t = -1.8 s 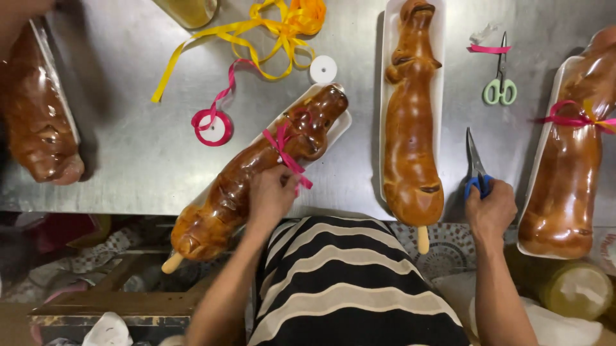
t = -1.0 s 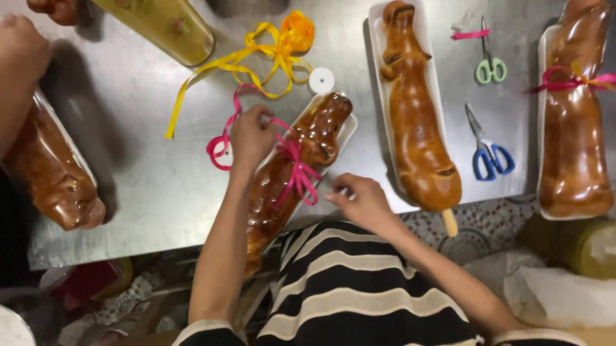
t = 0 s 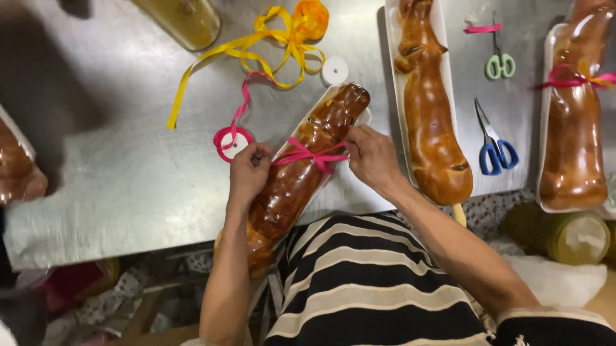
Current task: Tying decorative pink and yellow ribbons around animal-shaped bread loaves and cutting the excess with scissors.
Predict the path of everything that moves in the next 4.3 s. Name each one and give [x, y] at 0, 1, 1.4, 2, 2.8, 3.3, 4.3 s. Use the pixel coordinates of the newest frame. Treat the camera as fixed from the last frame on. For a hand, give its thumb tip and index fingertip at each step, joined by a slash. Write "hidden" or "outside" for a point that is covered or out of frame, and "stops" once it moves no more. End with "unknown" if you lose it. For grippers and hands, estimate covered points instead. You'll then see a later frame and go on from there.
long yellow ribbon: [272, 42] [272, 42] [272, 42] [272, 42] [272, 42] [261, 37] [277, 64]
left hand: [266, 160]/[271, 153] [296, 162]/[296, 154] [261, 133]/[260, 127] [191, 107]/[188, 97] [233, 85]/[227, 73] [161, 108]/[157, 111] [248, 121]/[243, 114]
right hand: [350, 143]/[346, 145] [341, 171]/[344, 168] [379, 168]/[380, 169] [421, 129]/[419, 128] [409, 123]/[407, 120] [379, 149]/[381, 141] [361, 195]/[360, 185]

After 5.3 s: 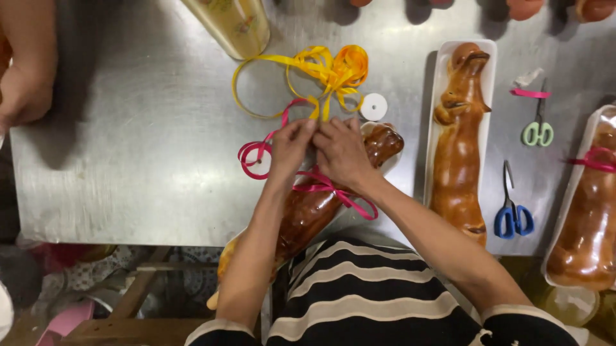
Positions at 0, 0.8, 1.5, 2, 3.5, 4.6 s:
long yellow ribbon: [316, 77] [322, 125] [321, 102] [318, 97] [316, 93] [322, 93]
left hand: [313, 120]/[317, 120] [293, 238]/[297, 232] [312, 220]/[312, 219] [316, 216]/[309, 215] [317, 204]/[318, 205] [325, 211]/[334, 199]
right hand: [317, 148]/[319, 150] [323, 229]/[321, 227] [337, 206]/[337, 198] [334, 198]/[339, 197] [337, 197]/[340, 196] [341, 192]/[338, 194]

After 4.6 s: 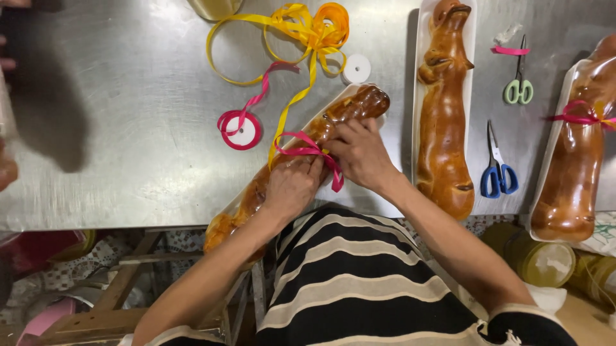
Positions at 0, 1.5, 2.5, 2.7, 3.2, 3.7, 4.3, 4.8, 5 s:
long yellow ribbon: [303, 44] [318, 36] [318, 32] [318, 32] [316, 33] [312, 36] [314, 42] [313, 44] [318, 48]
left hand: [314, 172]/[322, 159] [335, 167]/[335, 162] [323, 155]/[325, 153] [325, 161]/[328, 159] [325, 158]/[327, 156] [306, 181]/[309, 173] [313, 189]/[309, 172] [316, 195]/[312, 180] [319, 195]/[313, 165]
right hand: [330, 146]/[326, 150] [330, 155]/[332, 160] [334, 162]/[313, 143] [325, 141]/[316, 130] [333, 155]/[334, 157] [337, 135]/[340, 137] [395, 115]/[396, 109] [335, 120]/[337, 117] [423, 116]/[435, 104]

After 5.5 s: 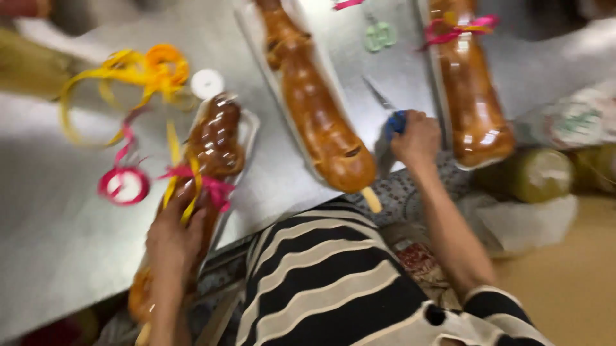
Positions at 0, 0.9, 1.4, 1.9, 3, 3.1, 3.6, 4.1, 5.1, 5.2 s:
blue-handled scissors: [391, 113] [262, 236] [232, 231] [218, 235] [219, 241] [231, 241] [256, 197] [234, 183] [223, 177] [222, 176]
long yellow ribbon: [140, 77] [137, 88] [148, 98] [147, 93] [154, 103] [158, 99] [139, 80] stops
left hand: [201, 209]/[188, 189] [177, 208]/[182, 211] [176, 209]/[181, 213] [173, 208]/[182, 212] [173, 210]/[179, 213] [137, 206]/[144, 205] [169, 161]/[175, 147] [183, 154]/[186, 153] [188, 144]/[194, 149] [187, 144]/[192, 150]
right hand: [398, 134]/[407, 117] [264, 255]/[264, 245] [229, 245]/[232, 239] [212, 246]/[218, 249] [211, 256]/[216, 252] [224, 260]/[228, 248] [261, 218]/[269, 201] [239, 206]/[252, 190] [225, 199]/[239, 180] [222, 199]/[236, 181]

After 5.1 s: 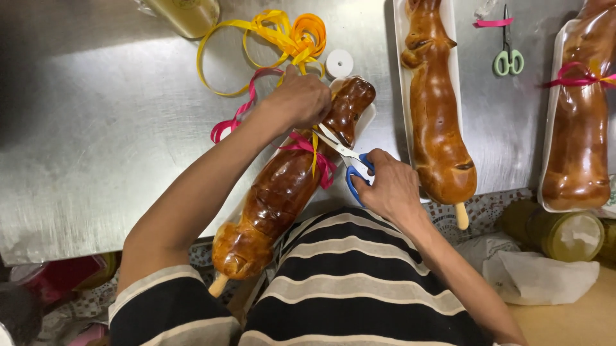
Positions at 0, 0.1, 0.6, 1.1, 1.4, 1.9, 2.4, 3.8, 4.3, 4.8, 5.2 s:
blue-handled scissors: [347, 156] [347, 155] [344, 153] [345, 153] [346, 153] [344, 150] [341, 146] [404, 170] [514, 162] [491, 145] [493, 147]
left hand: [315, 115]/[319, 121] [315, 115]/[318, 122] [316, 116]/[319, 120] [322, 119]/[320, 121] [323, 117]/[321, 121] [319, 114]/[316, 120] [319, 113]/[317, 120] [269, 116]/[272, 123] [294, 280]/[301, 281] [326, 173]/[311, 178] [322, 177]/[315, 178]
right hand: [355, 177]/[367, 163] [353, 176]/[364, 163] [349, 171]/[359, 159] [349, 170]/[358, 159] [350, 170]/[359, 160] [347, 169]/[356, 157] [344, 163]/[353, 150] [393, 175]/[399, 159] [511, 171]/[522, 169] [489, 161]/[504, 155] [334, 149]/[343, 136]

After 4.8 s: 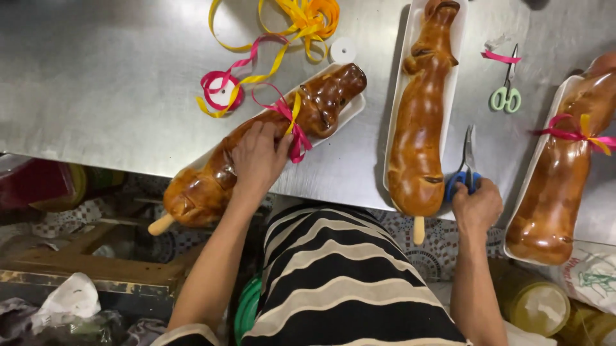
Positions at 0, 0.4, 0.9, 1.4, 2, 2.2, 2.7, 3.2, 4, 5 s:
left hand: [291, 137]/[277, 139] [288, 140]/[281, 141] [290, 144]/[287, 144] [290, 145]/[290, 146] [279, 110]/[268, 102] [269, 110]/[264, 109] [258, 122]/[252, 120] [228, 116]/[224, 108] [276, 114]/[274, 109] [255, 88]/[264, 80]
right hand: [460, 186]/[475, 184] [303, 112]/[316, 104] [286, 102]/[293, 99] [285, 99]/[291, 101] [283, 157]/[297, 151] [299, 148]/[306, 148] [323, 127]/[324, 123] [343, 134]/[363, 110] [314, 142]/[309, 144] [306, 147]/[311, 146]

